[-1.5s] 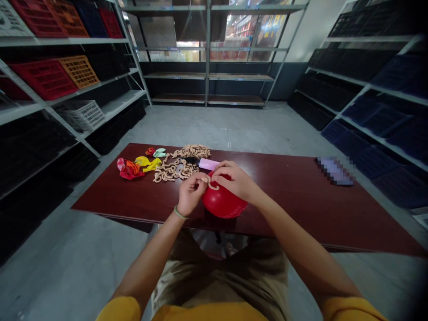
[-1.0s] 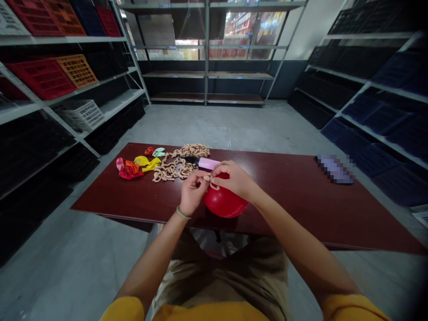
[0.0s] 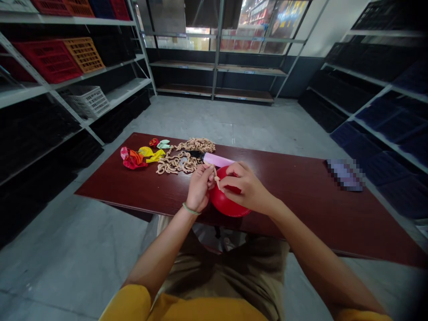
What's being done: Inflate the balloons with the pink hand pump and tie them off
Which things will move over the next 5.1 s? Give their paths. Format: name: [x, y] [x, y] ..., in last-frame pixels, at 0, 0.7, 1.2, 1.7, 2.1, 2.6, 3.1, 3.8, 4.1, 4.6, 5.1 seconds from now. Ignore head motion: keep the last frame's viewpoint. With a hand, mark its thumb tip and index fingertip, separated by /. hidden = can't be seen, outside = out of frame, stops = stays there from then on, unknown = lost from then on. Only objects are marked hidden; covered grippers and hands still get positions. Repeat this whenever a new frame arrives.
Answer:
red balloon: [229, 196] [242, 164] [251, 146] [254, 131] [228, 133] [192, 135] stops
yellow Hello Kitty balloon: [145, 152] [145, 152] [145, 152] [145, 152] [145, 152] [145, 152] [152, 155] [197, 166] [201, 168] [196, 167] [196, 165]
beige elastic tie: [216, 178] [206, 167] hidden hidden hidden hidden hidden hidden hidden hidden hidden
left hand: [216, 166]/[210, 173] [205, 154]/[200, 162] [203, 155]/[198, 146] [171, 159]/[172, 158] [141, 162]/[142, 161] [137, 165]/[141, 164] [147, 159]/[157, 164] [206, 165]/[205, 170] [209, 169]/[209, 173] [204, 168]/[200, 167] [201, 168]/[199, 165]
right hand: [224, 188]/[222, 190] [265, 161]/[276, 136] [275, 150]/[265, 143] [262, 133]/[265, 137] [199, 145]/[201, 142] [148, 154]/[148, 152] [154, 144]/[151, 144] [215, 174]/[211, 172] [223, 178]/[217, 175] [228, 169]/[224, 165] [224, 170]/[223, 159]

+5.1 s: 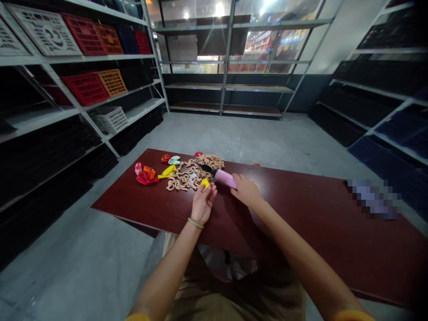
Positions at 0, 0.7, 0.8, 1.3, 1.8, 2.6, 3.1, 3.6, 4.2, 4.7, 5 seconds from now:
yellow Hello Kitty balloon: [205, 183] [203, 179] [203, 179] [205, 185] [202, 184] [180, 164] [197, 169] [180, 165] [173, 159] [190, 168] [176, 162]
pink hand pump: [225, 178] [246, 213] [249, 215] [252, 218] [237, 213] [241, 225] [230, 220] [235, 229] [239, 239] [226, 222] [232, 231]
left hand: [211, 187]/[208, 184] [207, 175]/[211, 174] [208, 175]/[212, 175] [215, 179]/[219, 179] [207, 183]/[214, 187] [196, 173]/[201, 178] [206, 178]/[210, 185] [193, 175]/[197, 182] [183, 169]/[188, 176] [201, 180]/[205, 188] [187, 172]/[191, 179]
right hand: [233, 188]/[232, 177] [257, 231]/[252, 208] [260, 232]/[255, 209] [264, 236]/[258, 212] [246, 229]/[243, 205] [250, 239]/[248, 216] [239, 238]/[239, 214] [243, 245]/[241, 221] [247, 257]/[244, 229] [231, 236]/[231, 215] [240, 249]/[239, 224]

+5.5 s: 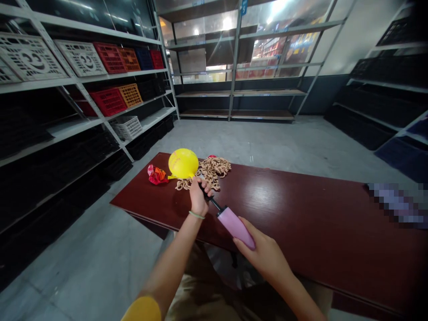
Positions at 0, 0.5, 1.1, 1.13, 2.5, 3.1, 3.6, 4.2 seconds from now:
yellow Hello Kitty balloon: [183, 164] [176, 160] [197, 171] [196, 172] [176, 156] [192, 167] [181, 159] [176, 160]
pink hand pump: [233, 225] [241, 238] [229, 221] [229, 222] [243, 234] [236, 225] [236, 227] [242, 235]
left hand: [197, 175]/[201, 182] [187, 170]/[192, 177] [203, 180]/[208, 187] [202, 180]/[206, 186] [188, 168]/[192, 174] [196, 173]/[200, 179] [194, 172]/[198, 179] [192, 170]/[197, 177]
right hand: [239, 238]/[239, 217] [248, 253]/[246, 229] [234, 235]/[234, 215] [235, 236]/[235, 216] [250, 251]/[249, 226] [242, 242]/[242, 218] [242, 240]/[241, 218] [249, 253]/[248, 227]

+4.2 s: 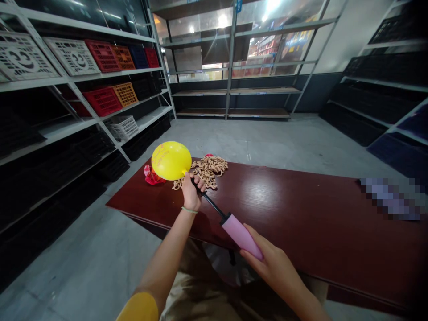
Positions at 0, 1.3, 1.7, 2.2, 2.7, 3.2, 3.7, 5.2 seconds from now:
yellow Hello Kitty balloon: [171, 160] [181, 162] [188, 166] [182, 162] [175, 165] [184, 165] [243, 161] [230, 249]
pink hand pump: [239, 234] [229, 217] [227, 216] [250, 195] [228, 181] [229, 180] hidden [229, 182]
left hand: [188, 170]/[193, 177] [196, 173]/[200, 181] [199, 173]/[203, 180] [185, 177]/[190, 181] [191, 183]/[195, 188] [192, 184]/[197, 189] [219, 192]/[213, 203] [225, 195]/[230, 192]
right hand: [246, 250]/[244, 225] [234, 231]/[234, 211] [232, 231]/[233, 209] [257, 208]/[258, 191] [239, 189]/[235, 177] [237, 188]/[236, 175] [226, 193]/[213, 180] [221, 204]/[220, 210]

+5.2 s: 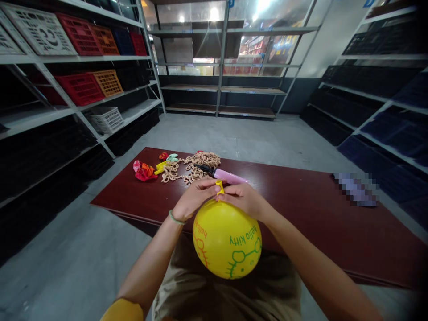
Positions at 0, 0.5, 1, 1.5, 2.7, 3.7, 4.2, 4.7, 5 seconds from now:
yellow Hello Kitty balloon: [227, 238] [204, 231] [187, 220] [201, 207] [232, 222] [232, 165] [228, 168] [223, 180] [223, 178]
beige elastic tie: hidden hidden [194, 174] [200, 160] hidden [216, 172] [228, 172] [232, 182] [229, 184]
left hand: [222, 188]/[226, 185] [191, 180]/[193, 182] [172, 181]/[174, 184] [189, 176]/[191, 179] [221, 171]/[219, 178] [209, 159]/[209, 162] [215, 168]/[215, 171] [216, 177]/[218, 182] [216, 178]/[219, 177]
right hand: [218, 197]/[216, 203] [193, 193]/[192, 200] [196, 173]/[197, 176] [202, 160]/[201, 163] [232, 183]/[226, 189] [214, 188]/[216, 177] [242, 174]/[238, 174] [243, 182]/[241, 185] [241, 185]/[239, 187]

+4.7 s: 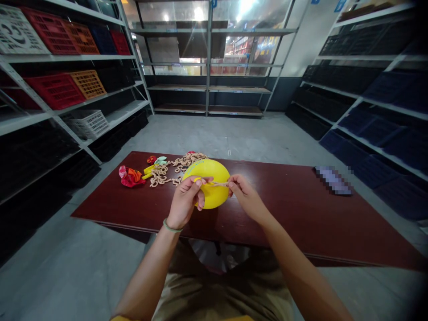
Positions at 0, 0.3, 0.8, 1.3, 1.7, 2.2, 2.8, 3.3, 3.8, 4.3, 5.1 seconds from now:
yellow Hello Kitty balloon: [209, 183] [209, 180] [210, 179] [220, 195] [223, 215] [225, 212] [224, 213] [224, 206] [221, 203] [217, 197] [233, 218]
beige elastic tie: [219, 184] [215, 186] [216, 187] [213, 195] [218, 198] [222, 190] [221, 188] [218, 189] [215, 190] [215, 191] [201, 194]
left hand: [201, 180]/[204, 184] [201, 181]/[205, 180] [204, 184]/[205, 188] [208, 190]/[212, 197] [213, 199]/[215, 204] [211, 192]/[214, 192] [207, 189]/[211, 190] [211, 191]/[212, 193] [202, 189]/[204, 187] [214, 191]/[212, 195] [202, 198]/[201, 199]
right hand: [230, 183]/[228, 185] [228, 185]/[226, 187] [227, 189]/[225, 190] [222, 209]/[214, 211] [228, 197]/[221, 197] [236, 188]/[231, 188] [232, 183]/[229, 185] [225, 185]/[220, 188] [228, 182]/[226, 186] [222, 182]/[218, 184] [210, 201]/[204, 198]

